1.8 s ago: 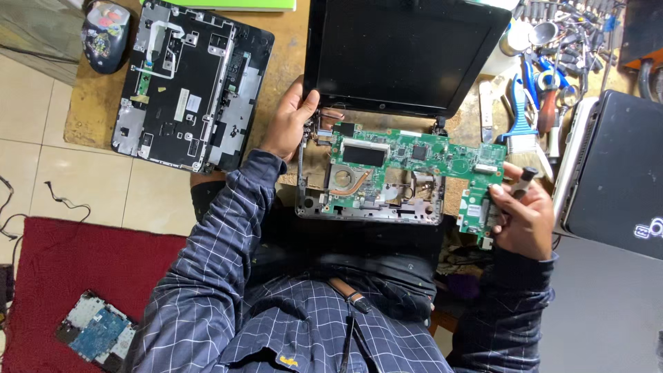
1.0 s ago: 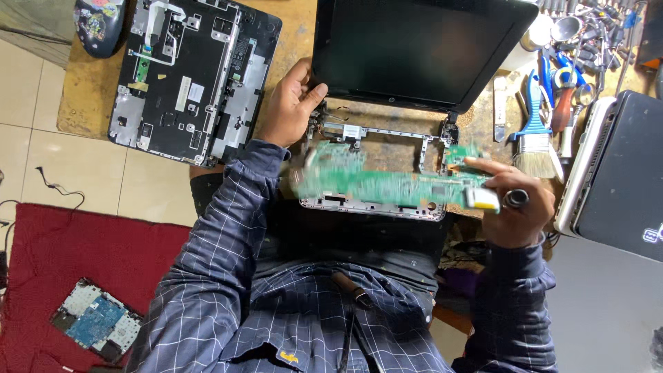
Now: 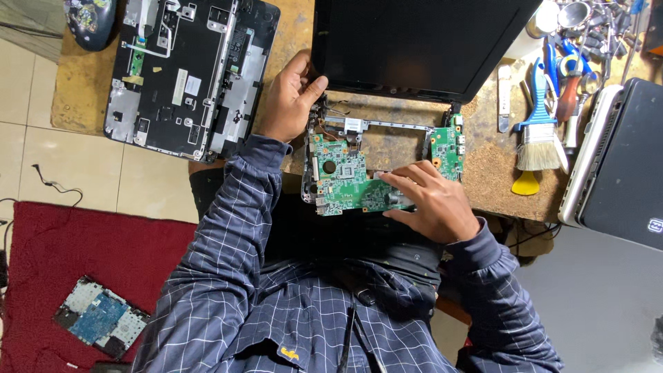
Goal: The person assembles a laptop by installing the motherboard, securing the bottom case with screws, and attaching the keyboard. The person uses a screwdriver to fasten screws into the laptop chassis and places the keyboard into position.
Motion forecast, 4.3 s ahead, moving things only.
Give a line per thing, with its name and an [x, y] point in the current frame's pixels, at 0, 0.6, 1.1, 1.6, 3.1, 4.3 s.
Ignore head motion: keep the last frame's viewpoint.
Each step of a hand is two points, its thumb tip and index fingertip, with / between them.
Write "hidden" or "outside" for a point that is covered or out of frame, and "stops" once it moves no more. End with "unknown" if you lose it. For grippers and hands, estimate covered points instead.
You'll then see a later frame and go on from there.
green laptop motherboard: [375, 193] [368, 203] [369, 182] [361, 177] [363, 178] [380, 171]
black and silver screwdriver: [399, 199] [400, 216] [390, 201] [380, 201] [377, 207] [359, 115]
open black laptop chassis with screen: [390, 95] [390, 96] [391, 95] [389, 95] [386, 96] [398, 79]
left hand: [328, 76]/[330, 55] [328, 78]/[330, 54] [327, 78]/[331, 59] [325, 75]/[330, 56] [321, 76]/[318, 46] [352, 159]/[357, 150]
right hand: [383, 212]/[381, 174] [377, 225]/[373, 193] [378, 206]/[372, 175] [374, 208]/[365, 176] [386, 196]/[364, 177] [351, 120]/[352, 111]

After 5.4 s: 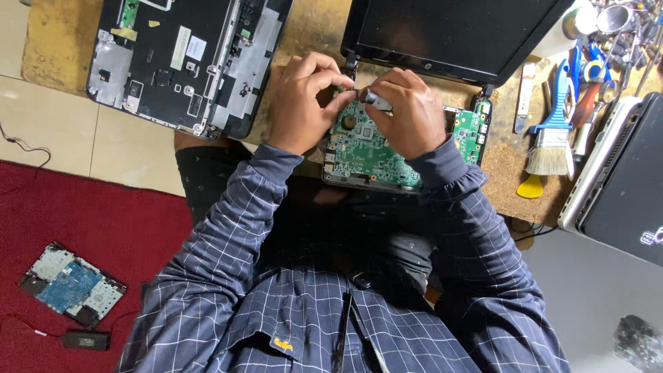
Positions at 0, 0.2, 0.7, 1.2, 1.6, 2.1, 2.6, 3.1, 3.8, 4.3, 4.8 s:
black and silver screwdriver: [377, 100] [377, 98] [372, 79] [398, 88] [381, 93] [474, 103] [441, 120] [443, 120] [444, 148] [422, 168] [409, 177]
left hand: [354, 93]/[346, 85] [357, 96]/[349, 87] [353, 95]/[346, 91] [364, 97]/[348, 91] [355, 91]/[354, 85] [342, 89]/[351, 81] [333, 80]/[338, 77] [254, 74]/[251, 70] [360, 166]/[360, 161] [356, 163]/[359, 160] [329, 156]/[354, 134]
right hand: [365, 102]/[371, 92] [363, 100]/[372, 88] [363, 89]/[377, 86] [379, 91]/[384, 85] [367, 97]/[376, 81] [511, 84]/[486, 88] [457, 125]/[465, 117] [460, 123]/[473, 118] [445, 143]/[485, 120] [417, 167]/[457, 153] [395, 179]/[425, 169]

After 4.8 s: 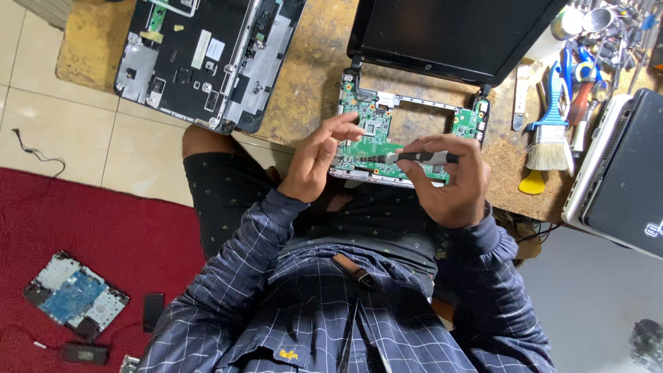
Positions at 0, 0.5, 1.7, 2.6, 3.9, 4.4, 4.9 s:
black and silver screwdriver: [411, 157] [386, 171] [384, 172] hidden hidden hidden hidden
left hand: [335, 140]/[358, 122] [327, 139]/[353, 115] [340, 175]/[345, 148] [346, 169]/[357, 162] [345, 168]/[357, 157] [345, 171]/[353, 159] [352, 169]/[360, 156]
right hand: [398, 160]/[427, 149] [374, 174]/[379, 161] [373, 175]/[365, 173] [354, 168]/[374, 176] [360, 173]/[364, 172] [372, 170]/[359, 165] [380, 176]/[365, 170]

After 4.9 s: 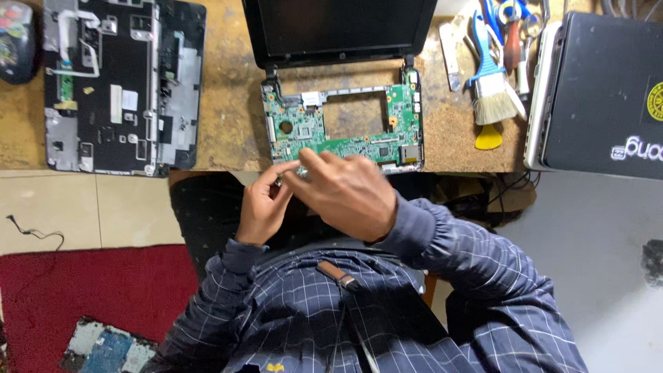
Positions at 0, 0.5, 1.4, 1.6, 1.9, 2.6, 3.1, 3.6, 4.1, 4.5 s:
black and silver screwdriver: hidden [449, 131] [440, 144] [438, 144] [439, 141] [431, 143] stops
laptop palmrest cover with touchpad: [106, 87] [106, 87] [106, 87] [106, 87] [106, 87] [106, 87] [106, 87] [111, 90] [87, 86] [202, 66]
left hand: [295, 176]/[301, 161] [292, 181]/[295, 164] [293, 180]/[295, 161] [338, 172]/[338, 151] [394, 175]/[405, 138] [392, 174]/[396, 139] [205, 172]/[210, 163] [112, 167]/[90, 173] [83, 172]/[62, 173] [153, 156]/[121, 150]
right hand: [313, 179]/[298, 176] [449, 133]/[457, 134] [409, 145]/[423, 137] [412, 143]/[424, 134] [423, 135]/[426, 133] [407, 145]/[427, 124] [402, 145]/[415, 129] [410, 146]/[419, 131] stops

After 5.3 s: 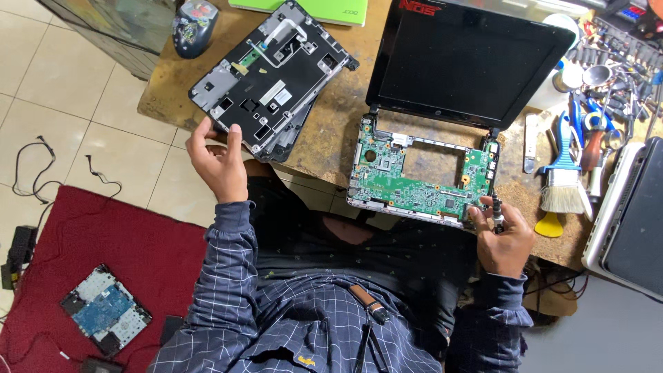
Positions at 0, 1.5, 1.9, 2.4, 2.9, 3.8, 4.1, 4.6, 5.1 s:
black and silver screwdriver: [497, 212] [559, 216] [533, 206] [531, 202] [534, 198] [522, 203] [514, 196] [520, 193] [504, 191]
laptop palmrest cover with touchpad: [271, 79] [433, 183] [429, 174] [427, 180] [430, 173] [430, 169] stops
open black laptop chassis with screen: [437, 115] [437, 115] [437, 115] [440, 111] [442, 110] [446, 105] stops
left hand: [232, 126]/[205, 119] [373, 163]/[368, 172] [358, 148]/[352, 119] [368, 161]/[362, 138] [368, 161]/[368, 140] [399, 215]/[390, 152] [398, 211]/[389, 150] [399, 210]/[388, 148] [395, 208]/[381, 149]
right hand: [470, 207]/[482, 199] [529, 203]/[523, 185] [498, 202]/[508, 186] [500, 200]/[506, 187] [502, 200]/[512, 183] [499, 200]/[511, 180] [494, 192]/[500, 178] [493, 188]/[513, 165] [476, 192]/[506, 170]

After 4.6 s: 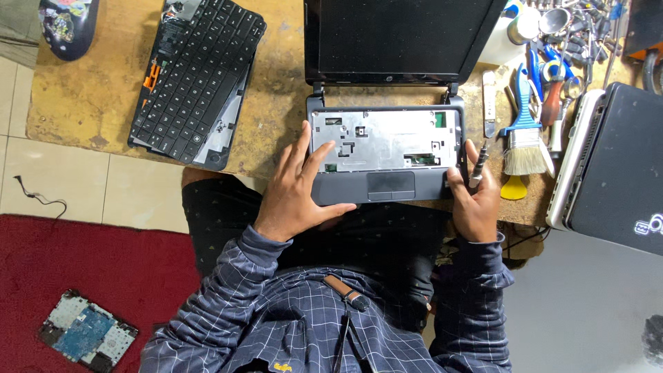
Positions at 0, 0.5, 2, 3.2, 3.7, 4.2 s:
black and silver screwdriver: [479, 168] [463, 165] [446, 198] [423, 186] [430, 179] [403, 184]
left hand: [355, 208]/[332, 142] [352, 204]/[326, 143] [330, 196]/[342, 191] [212, 137]/[214, 132] [236, 140]/[244, 140] [345, 164]/[347, 161]
right hand: [451, 166]/[469, 137] [435, 170]/[464, 142] [427, 189]/[436, 179] [407, 186]/[416, 172] [409, 185]/[421, 166] [399, 193]/[412, 177]

